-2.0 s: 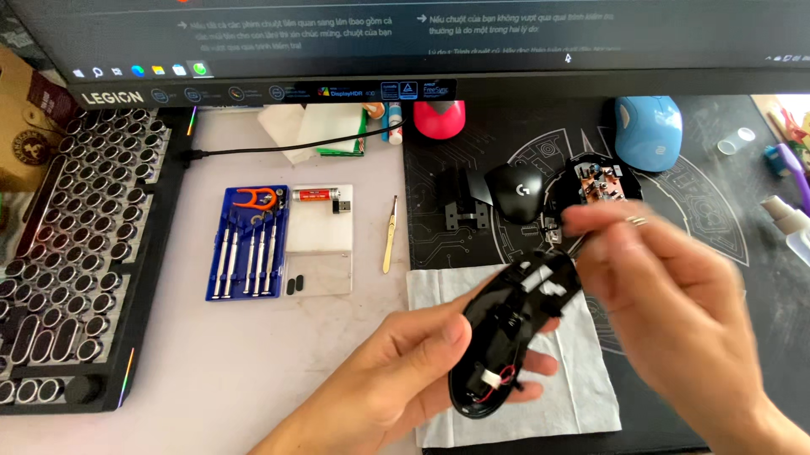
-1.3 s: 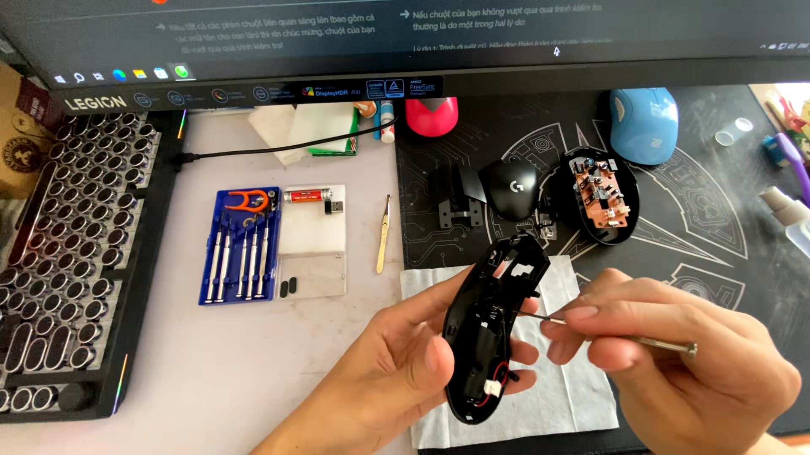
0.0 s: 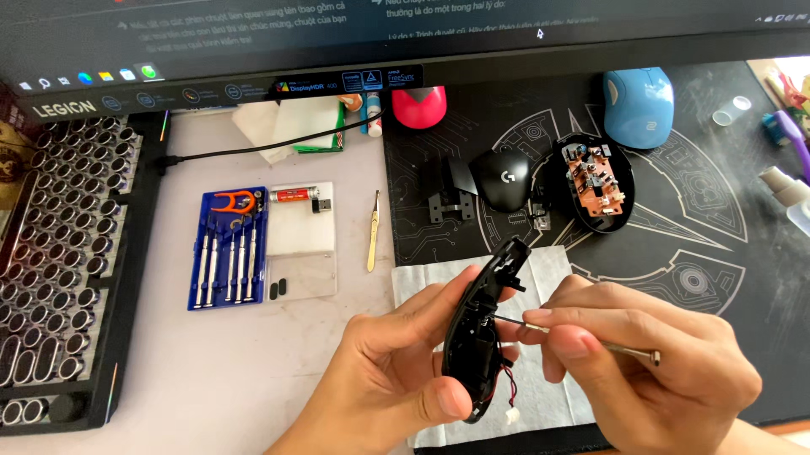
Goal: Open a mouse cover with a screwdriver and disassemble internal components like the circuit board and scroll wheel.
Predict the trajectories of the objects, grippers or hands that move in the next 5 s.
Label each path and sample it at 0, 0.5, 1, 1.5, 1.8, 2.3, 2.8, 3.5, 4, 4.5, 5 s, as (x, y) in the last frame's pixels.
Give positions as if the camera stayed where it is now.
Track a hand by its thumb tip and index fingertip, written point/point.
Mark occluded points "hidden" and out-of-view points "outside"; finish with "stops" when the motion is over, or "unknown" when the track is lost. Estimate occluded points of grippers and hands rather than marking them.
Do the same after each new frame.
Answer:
black mouse top shell with red wire: (478, 329) (480, 328) (474, 321) (478, 326) (474, 324) (461, 306) (468, 313) (438, 291) (441, 292) (441, 296) (438, 287)
silver precision screwdriver: (577, 337) (573, 325) (564, 326) (568, 326) (572, 339) (600, 334) (599, 328) (565, 390) (563, 383) (561, 389) (557, 395)
left hand: (460, 394)/(479, 273) (462, 391)/(483, 275) (461, 379)/(479, 267) (463, 392)/(485, 274) (468, 400)/(478, 269) (411, 339)/(481, 256) (399, 336)/(503, 280) (398, 322)/(455, 243) (404, 324)/(448, 244) (410, 326)/(452, 248) (414, 331)/(447, 243)
right hand: (563, 336)/(548, 327) (557, 320)/(543, 316) (548, 324)/(533, 312) (554, 323)/(535, 316) (554, 338)/(531, 313) (593, 327)/(573, 313) (592, 325)/(571, 307) (540, 386)/(522, 362) (543, 379)/(528, 353) (537, 386)/(523, 357) (520, 385)/(510, 363)

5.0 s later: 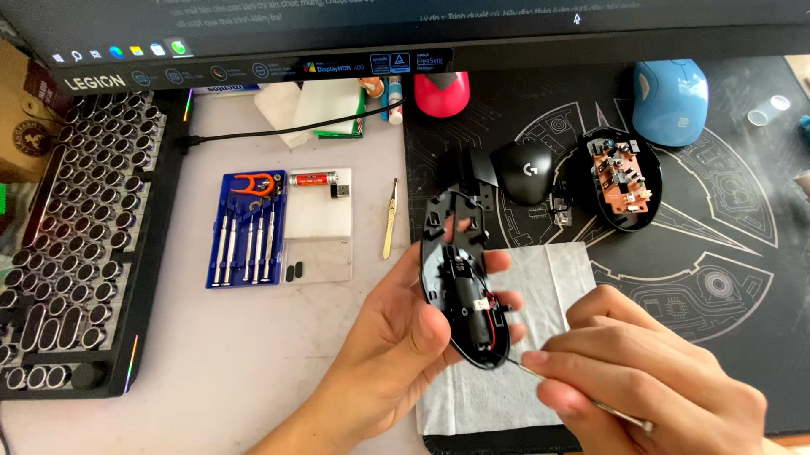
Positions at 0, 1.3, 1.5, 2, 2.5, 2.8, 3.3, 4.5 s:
black mouse top shell with red wire: (461, 278) (444, 270) (446, 271) (443, 261) (452, 264) (454, 264) (443, 263) (448, 267)
silver precision screwdriver: (580, 393) (554, 373) (556, 359) (550, 350) (566, 348) (568, 345) (552, 364) (551, 329)
left hand: (437, 320)/(469, 235) (447, 346)/(453, 227) (448, 344)/(459, 236) (432, 311)/(451, 220) (429, 294)/(481, 258) (431, 296)/(488, 258) (432, 301)/(481, 258) (446, 330)/(483, 262)
right hand: (541, 382)/(530, 358) (529, 370)/(519, 347) (534, 362)/(515, 342) (533, 354)/(516, 329) (548, 350)/(530, 330) (548, 345)/(533, 328) (524, 352)/(523, 329) (535, 328)/(517, 334)

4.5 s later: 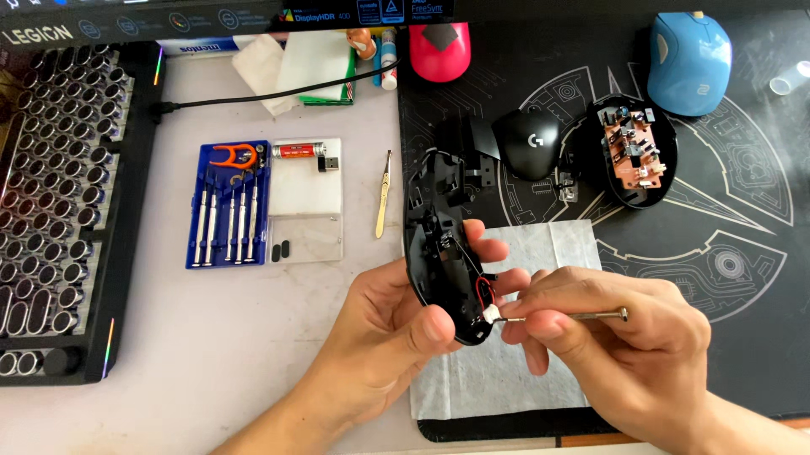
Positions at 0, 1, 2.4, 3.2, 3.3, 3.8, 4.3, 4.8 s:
black mouse top shell with red wire: (444, 248) (445, 261) (449, 252) (447, 251) (449, 252) (446, 254) (445, 242) (473, 243)
silver precision screwdriver: (557, 316) (566, 333) (562, 306) (567, 319) (569, 321) (562, 313) (566, 316) (641, 292)
left hand: (442, 319)/(483, 242) (436, 350)/(493, 252) (443, 330)/(496, 243) (465, 339)/(472, 224) (468, 338)/(470, 224) (451, 344)/(487, 243) (462, 327)/(471, 220) (437, 300)/(525, 268)
right hand: (540, 315)/(518, 320) (555, 335)/(518, 329) (550, 303)/(518, 324) (540, 313)/(514, 322) (540, 316)/(514, 325) (537, 312)/(507, 325) (539, 308)/(511, 311) (639, 284)/(590, 291)

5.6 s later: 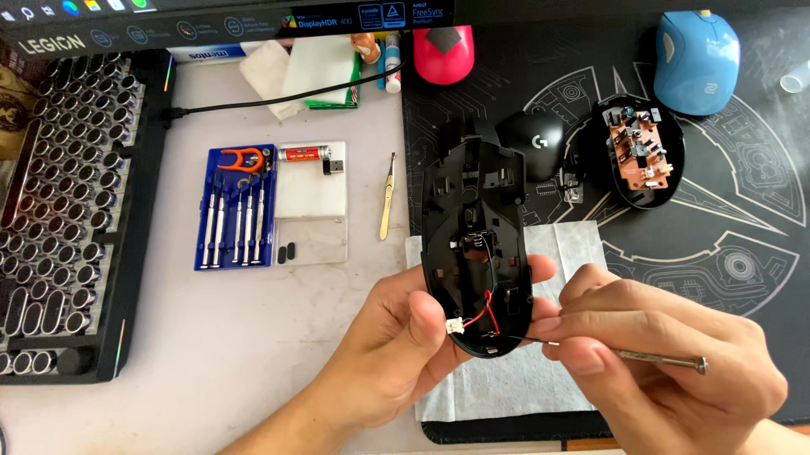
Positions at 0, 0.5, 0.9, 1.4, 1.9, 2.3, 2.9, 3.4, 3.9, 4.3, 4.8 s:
black mouse top shell with red wire: (476, 248) (476, 248) (476, 248) (476, 248) (467, 248) (450, 231) (467, 250) (470, 255) (466, 256) (467, 262) (471, 263)
silver precision screwdriver: (605, 350) (597, 348) (598, 346) (596, 349) (583, 345) (622, 340) (594, 353) (596, 353) (598, 354) (600, 355) (590, 361)
left hand: (428, 309)/(529, 278) (430, 309)/(524, 285) (435, 315)/(524, 280) (435, 314)/(521, 279) (456, 326)/(499, 270) (437, 304)/(488, 227) (451, 332)/(507, 246) (454, 344)/(509, 258) (454, 343)/(507, 260) (464, 355)/(503, 247) (478, 360)/(500, 250)
right hand: (571, 340)/(558, 337) (556, 336)/(553, 330) (557, 332)/(551, 331) (553, 337)/(555, 336) (532, 332)/(530, 324) (582, 330)/(563, 316) (554, 347)/(540, 333) (554, 346)/(539, 331) (556, 344)/(543, 334) (552, 347)/(546, 354) (537, 349)/(533, 356)

